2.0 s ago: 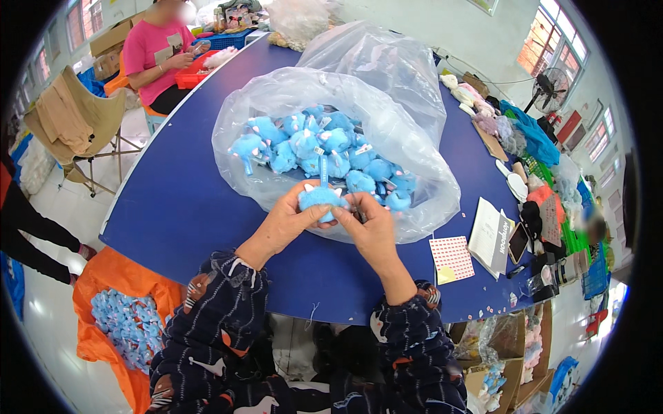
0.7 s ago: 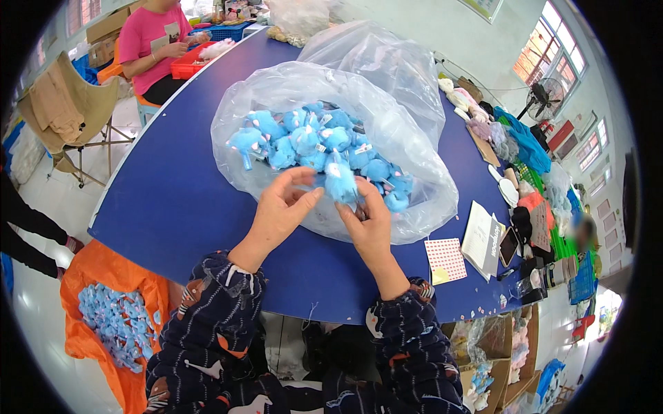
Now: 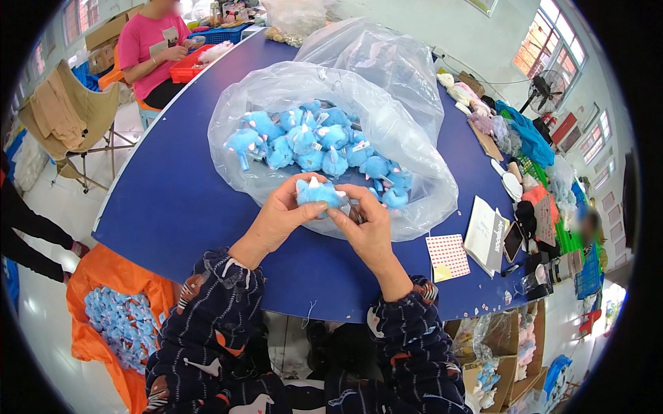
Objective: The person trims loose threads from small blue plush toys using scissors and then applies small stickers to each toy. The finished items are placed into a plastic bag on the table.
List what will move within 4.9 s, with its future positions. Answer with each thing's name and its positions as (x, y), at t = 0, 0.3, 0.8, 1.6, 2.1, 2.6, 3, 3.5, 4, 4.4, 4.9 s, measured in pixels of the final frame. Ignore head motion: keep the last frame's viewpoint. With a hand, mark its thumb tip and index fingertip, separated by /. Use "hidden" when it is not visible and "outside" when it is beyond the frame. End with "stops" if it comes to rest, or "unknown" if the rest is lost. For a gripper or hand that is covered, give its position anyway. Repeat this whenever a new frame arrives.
small blue plush toy: (319, 196) (319, 196) (331, 219) (318, 197) (283, 193) hidden hidden hidden hidden hidden hidden
small blue plush toy: (395, 198) (395, 198) (395, 198) (395, 198) (395, 198) (346, 180) (330, 205) (340, 196) (322, 195) (323, 196) hidden
small thread scissors: (354, 211) (359, 210) (370, 202) (361, 198) (377, 207) (386, 184) (379, 193) (385, 193) (374, 205) (354, 212) (397, 171)
left hand: (322, 204)/(322, 176) (324, 205)/(317, 178) (336, 227)/(337, 206) (322, 204)/(323, 179) (244, 182)/(270, 152) (321, 200)/(316, 178) (331, 210)/(335, 185) (333, 216)/(332, 184) (322, 206)/(321, 179) (319, 204)/(317, 176) (279, 177)/(310, 182)
right hand: (331, 212)/(341, 191) (336, 209)/(342, 197) (349, 197)/(352, 207) (337, 208)/(340, 201) (352, 199)/(360, 193) (371, 183)/(370, 189) (372, 188)/(362, 194) (357, 193)/(354, 193) (344, 208)/(351, 194) (335, 212)/(342, 200) (398, 178)/(406, 168)

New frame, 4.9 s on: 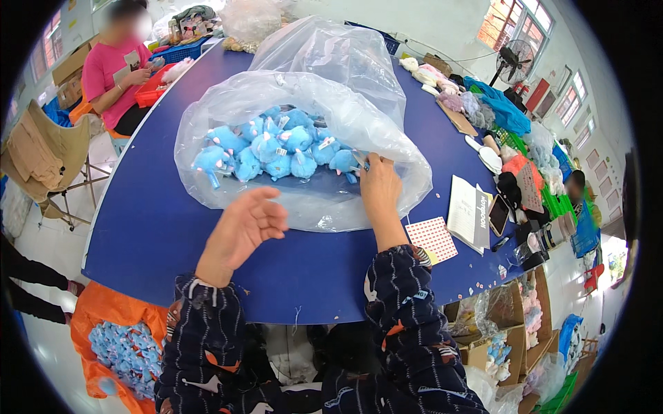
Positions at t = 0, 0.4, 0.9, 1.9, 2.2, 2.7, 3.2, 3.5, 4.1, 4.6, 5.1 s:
small blue plush toy: hidden hidden hidden (277, 205) (287, 225) (276, 207) (285, 206) (264, 204) (264, 204) (264, 204) hidden
small thread scissors: (363, 162) (352, 159) (362, 167) (317, 209) (336, 187) (369, 237) (437, 253) (327, 241) (309, 241) (320, 238) (389, 180)
sheet of small red stickers: (432, 239) (432, 239) (432, 239) (432, 239) (432, 239) (432, 239) (430, 232) (306, 204) (305, 188) (321, 193) (344, 157)
left hand: (239, 191)/(271, 190) (270, 201)/(282, 203) (267, 196)/(278, 197) (284, 212)/(287, 187) (290, 230)/(296, 203) (273, 209)/(270, 191) (281, 213)/(278, 203) (304, 228)/(313, 220) (300, 224)/(302, 218) (301, 232)/(304, 224) (275, 208)/(277, 196)
right hand: (365, 169)/(371, 158) (361, 166)/(366, 156) (356, 169)/(360, 161) (293, 213)/(299, 194) (309, 193)/(307, 187) (356, 237)/(366, 226) (430, 253)/(435, 246) (331, 232)/(323, 212) (308, 227)/(298, 210) (314, 229)/(309, 216) (395, 177)/(392, 184)

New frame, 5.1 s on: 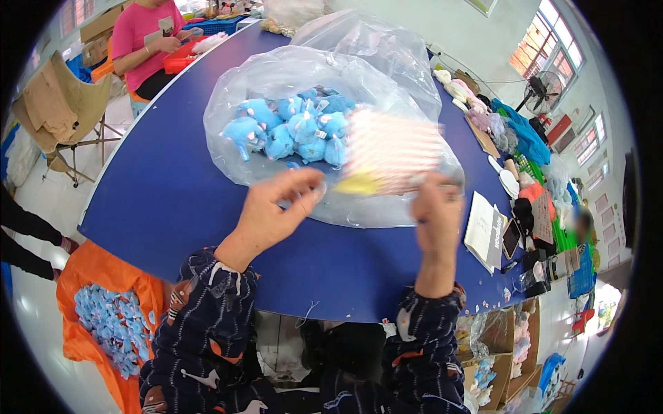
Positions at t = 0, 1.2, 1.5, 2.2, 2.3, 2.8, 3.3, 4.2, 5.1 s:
small blue plush toy: hidden (328, 199) (327, 198) (310, 181) (309, 180) (302, 165) (393, 176) hidden hidden
small thread scissors: (435, 184) (344, 234) (357, 234) (343, 192) (341, 190) (359, 179) (407, 192) (454, 327) (379, 159)
sheet of small red stickers: (390, 153) (462, 204) (462, 204) (462, 204) (462, 204) (462, 204) (462, 204) (462, 204) hidden
left hand: (314, 190)/(319, 179) (322, 209)/(325, 186) (324, 204)/(323, 187) (292, 183)/(291, 161) (290, 180)/(289, 158) (261, 153)/(269, 139) (264, 151)/(266, 150) (300, 184)/(298, 178) (312, 195)/(311, 193)
right hand: (442, 182)/(437, 188) (347, 216)/(344, 199) (347, 213)/(344, 191) (333, 198)/(345, 177) (332, 196)/(340, 187) (349, 192)/(344, 192) (395, 192)/(391, 195) (446, 317)/(437, 309) (365, 155)/(367, 161)

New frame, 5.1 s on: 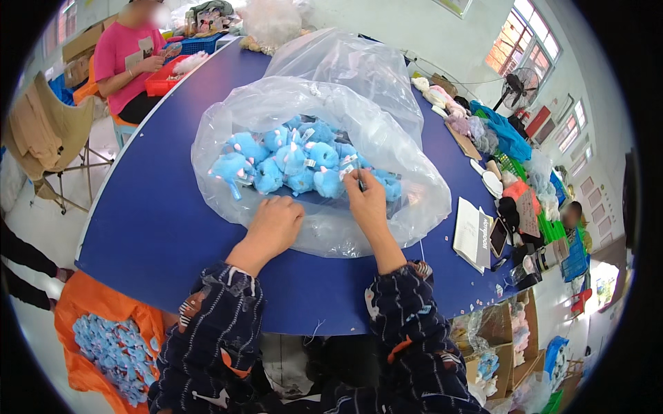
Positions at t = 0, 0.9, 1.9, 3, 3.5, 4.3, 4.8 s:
small blue plush toy: (328, 183) (305, 206) (312, 205) (325, 220) (302, 215) (307, 208) (313, 227)
small thread scissors: (360, 180) (350, 207) (340, 220) (365, 200) (340, 221) (340, 218) (355, 198)
left hand: (300, 219)/(298, 217) (314, 219)/(305, 174) (305, 206)/(310, 185) (319, 223)/(314, 193) (289, 195)/(311, 207) (307, 214)/(307, 191) (314, 231)/(316, 205)
right hand: (347, 178)/(349, 183) (328, 208)/(328, 200) (318, 216)/(324, 206) (348, 196)/(334, 194) (316, 227)/(316, 196) (316, 221)/(327, 206) (337, 201)/(333, 206)

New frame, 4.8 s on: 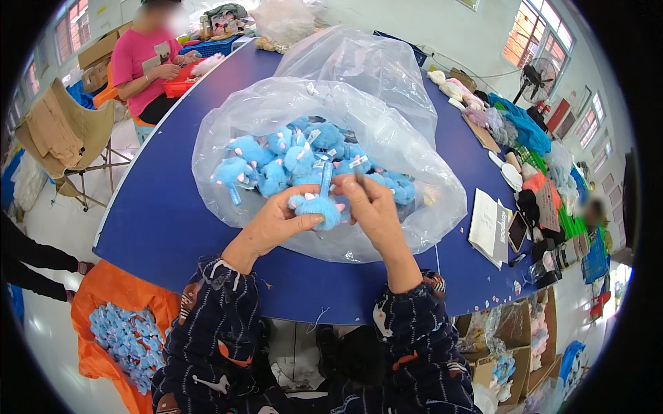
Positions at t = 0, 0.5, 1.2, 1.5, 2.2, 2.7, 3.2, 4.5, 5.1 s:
small blue plush toy: (318, 211) (320, 210) (313, 184) (312, 187) (319, 211) (311, 195) (316, 184) hidden hidden
small blue plush toy: (378, 186) (378, 186) (378, 186) (378, 186) (378, 186) (378, 186) (378, 186) (342, 180) (306, 187)
small thread scissors: (360, 182) (374, 182) (354, 191) (350, 192) (349, 202) (347, 199) (352, 199) (386, 175) (359, 192)
left hand: (318, 216)/(323, 191) (324, 214)/(324, 188) (304, 192)/(304, 167) (295, 181)/(301, 173) (310, 198)/(310, 197) (298, 187)/(299, 186) (310, 196)/(307, 171) (312, 203)/(313, 182) (301, 184)/(302, 171)
right hand: (341, 184)/(338, 190) (347, 179)/(345, 178) (335, 193)/(336, 186) (331, 193)/(332, 187) (329, 197)/(339, 201) (324, 203)/(331, 187) (324, 198)/(333, 181) (361, 186)/(357, 182) (328, 200)/(337, 179)

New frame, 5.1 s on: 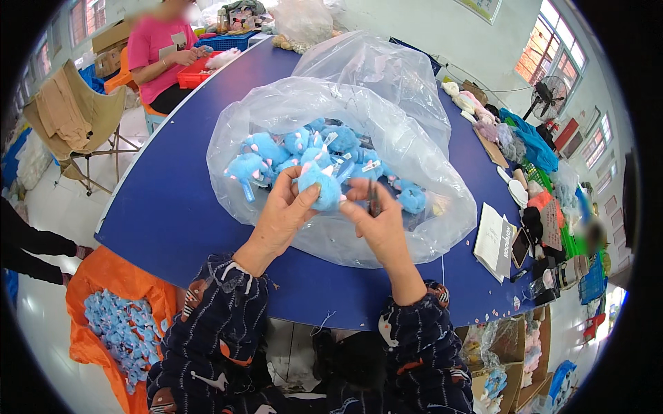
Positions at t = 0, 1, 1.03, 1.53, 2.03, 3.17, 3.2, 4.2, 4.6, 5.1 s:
small blue plush toy: (320, 188) (333, 212) (331, 211) (320, 194) (133, 176) hidden hidden hidden hidden hidden
small blue plush toy: hidden (323, 184) (323, 184) (323, 184) (323, 184) (324, 195) (325, 195) (322, 204) (324, 208) (315, 198)
small thread scissors: (373, 198) (385, 198) (387, 197) (359, 209) (374, 189) (367, 194) (368, 195) (364, 203) (364, 200) (383, 230)
left hand: (317, 186)/(317, 173) (334, 217)/(339, 200) (334, 216)/(338, 198) (319, 200)/(319, 174) (144, 188)/(184, 129) (308, 186)/(328, 176) (307, 185)/(327, 176) (322, 195)/(329, 185) (328, 208)/(330, 195) (317, 210)/(314, 197)
right hand: (342, 204)/(351, 183) (357, 196)/(355, 205) (358, 196)/(355, 207) (332, 210)/(339, 198) (350, 188)/(349, 189) (342, 196)/(345, 183) (341, 198)/(344, 185) (341, 200)/(341, 196) (344, 197)/(345, 197) (379, 223)/(387, 214)

